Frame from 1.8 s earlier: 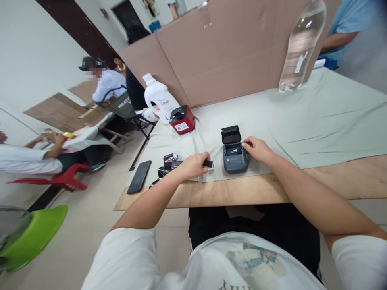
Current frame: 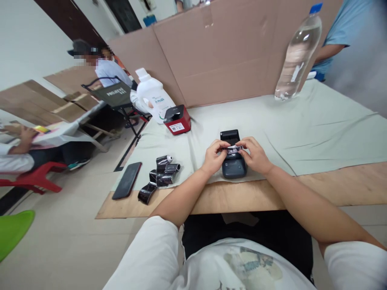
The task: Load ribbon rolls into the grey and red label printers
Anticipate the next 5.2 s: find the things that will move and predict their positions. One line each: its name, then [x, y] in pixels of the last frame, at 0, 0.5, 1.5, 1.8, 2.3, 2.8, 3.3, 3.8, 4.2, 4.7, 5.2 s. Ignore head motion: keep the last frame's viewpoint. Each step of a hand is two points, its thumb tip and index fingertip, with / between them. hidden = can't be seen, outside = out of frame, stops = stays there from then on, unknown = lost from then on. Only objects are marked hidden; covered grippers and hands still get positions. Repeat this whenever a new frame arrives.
grey label printer: [233, 164] [233, 164] [233, 163] [233, 162] [234, 164] [233, 163] [228, 153] [288, 107] [292, 109] stops
red label printer: [177, 120] [177, 120] [177, 120] [177, 120] [177, 120] [177, 120] [177, 120] [177, 120] [177, 120] [180, 120] [192, 119]
left hand: [226, 150]/[229, 147] [225, 152]/[230, 149] [216, 139]/[220, 133] [229, 149]/[227, 144] [234, 158]/[230, 147] [233, 160]/[230, 145] [222, 141]/[219, 145] [224, 149]/[222, 149] [230, 157]/[229, 156] [189, 108]/[178, 105] [199, 113]/[186, 112]
right hand: [240, 150]/[235, 147] [236, 152]/[234, 151] [233, 164]/[235, 165] [235, 161]/[239, 164] [235, 154]/[236, 146] [234, 157]/[234, 144] [226, 168]/[233, 142] [279, 115]/[302, 102] [284, 123]/[305, 112] [283, 130]/[298, 120] [283, 131]/[296, 124]

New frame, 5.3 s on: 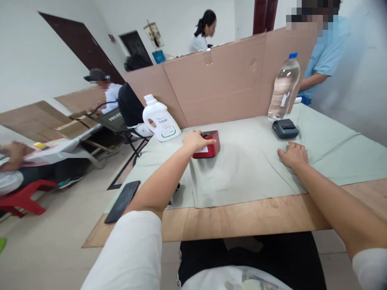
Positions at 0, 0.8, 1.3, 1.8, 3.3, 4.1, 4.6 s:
red label printer: [206, 144] [224, 161] [226, 163] stops
black ribbon roll with white core: hidden hidden hidden hidden [226, 159] [139, 182] [142, 194]
left hand: [215, 141]/[203, 135] [202, 150]/[208, 149] [210, 157]/[213, 149] [212, 167]/[212, 149] [228, 161]/[229, 157] [143, 179]/[150, 172] [153, 180]/[157, 172]
right hand: [280, 149]/[290, 142] [261, 148]/[264, 146] [235, 169]/[238, 152] [226, 182]/[224, 172] [248, 160]/[245, 154] [245, 161]/[242, 156] [245, 161]/[243, 156]

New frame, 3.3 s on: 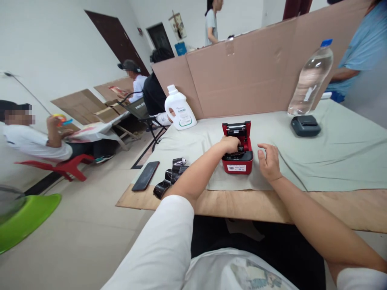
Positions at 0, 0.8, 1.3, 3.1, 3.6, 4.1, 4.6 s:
black ribbon roll with white core: [238, 149] [161, 159] [162, 168] stops
black ribbon roll with white core: [179, 163] [179, 163] [179, 163] [233, 152] [238, 154] hidden hidden
left hand: [239, 152]/[241, 148] [163, 157]/[169, 153] [170, 161]/[174, 155] [248, 136]/[241, 146] [230, 128]/[230, 121] [225, 152]/[229, 146] [227, 153]/[232, 149]
right hand: [260, 151]/[257, 146] [256, 152]/[254, 147] [256, 152]/[255, 147] [238, 167]/[231, 163] [247, 164]/[239, 160] [245, 164]/[240, 157] [238, 165]/[244, 147]

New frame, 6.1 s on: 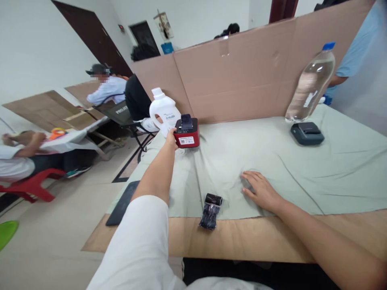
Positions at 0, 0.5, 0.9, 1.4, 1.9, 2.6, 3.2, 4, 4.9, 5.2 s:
grey label printer: [307, 134] [307, 134] [307, 134] [308, 133] [282, 138] [242, 183] [247, 183] [250, 192] stops
black ribbon roll with crinkled tail: [212, 205] [212, 205] [212, 204] [186, 206] stops
left hand: [177, 129]/[182, 128] [180, 139]/[176, 135] [217, 209]/[224, 198] [221, 212]/[226, 197] [244, 182]/[244, 175] [241, 186]/[229, 161] [235, 183]/[231, 163] [239, 188]/[237, 169] [232, 186]/[236, 175] [232, 182]/[235, 175]
right hand: [244, 188]/[241, 176] [244, 190]/[241, 179] [243, 191]/[240, 179] [284, 139]/[295, 128] [280, 147]/[289, 134] [243, 187]/[250, 161] [245, 189]/[250, 162] [264, 167]/[262, 171] [257, 171]/[252, 166] [251, 184]/[248, 178]

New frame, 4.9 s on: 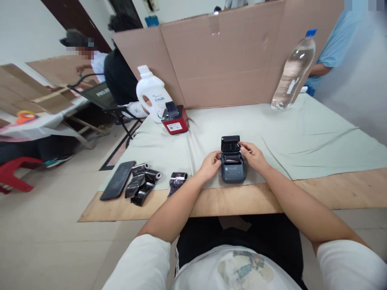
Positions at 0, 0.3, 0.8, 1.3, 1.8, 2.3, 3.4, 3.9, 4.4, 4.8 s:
white roll with short black ribbon: [233, 159] [233, 159] [229, 158] [158, 186] [159, 188] stops
black ribbon roll with crinkled tail: [178, 179] [178, 179] [178, 179] [178, 179] [179, 182] [225, 170] [232, 159] [232, 165] hidden hidden
left hand: [219, 162]/[224, 153] [219, 159]/[223, 153] [226, 161]/[228, 153] [153, 189]/[159, 180] [178, 178]/[179, 171] [223, 169]/[223, 161] [221, 154]/[224, 153] [219, 149]/[219, 141] [224, 152]/[222, 146] [228, 156]/[227, 147]
right hand: [240, 148]/[237, 145] [235, 159]/[233, 155] [239, 157]/[235, 153] [236, 153]/[236, 155] [237, 153]/[237, 154] [236, 155]/[236, 152] [236, 161]/[231, 156] [233, 177]/[229, 163] [240, 148]/[240, 150] [235, 157]/[235, 149]

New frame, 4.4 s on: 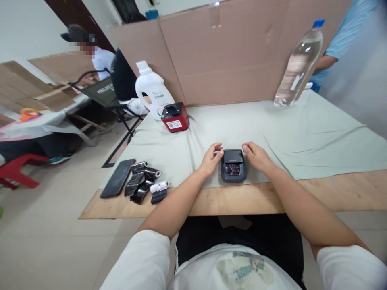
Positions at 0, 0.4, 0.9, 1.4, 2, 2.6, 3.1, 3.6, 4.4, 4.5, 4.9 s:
grey label printer: [233, 165] [233, 166] [232, 166] [233, 166] [225, 157] [281, 119] [294, 114] stops
red label printer: [175, 118] [175, 118] [175, 118] [175, 118] [175, 118] [175, 118] [175, 118] [175, 118] [178, 116] [180, 117] [217, 131]
left hand: [224, 151]/[222, 145] [228, 155]/[227, 145] [228, 155]/[228, 148] [232, 161]/[228, 148] [222, 149]/[217, 144] [225, 156]/[224, 155] [229, 162]/[230, 161] [202, 125]/[200, 122] [188, 115]/[172, 110] [189, 113]/[174, 109] [228, 122]/[212, 117]
right hand: [241, 147]/[240, 148] [236, 156]/[236, 147] [232, 169]/[232, 145] [232, 163]/[233, 150] [233, 154]/[230, 150] [287, 115]/[285, 115] [285, 124]/[289, 120] [255, 143]/[253, 142] [252, 144]/[250, 145] stops

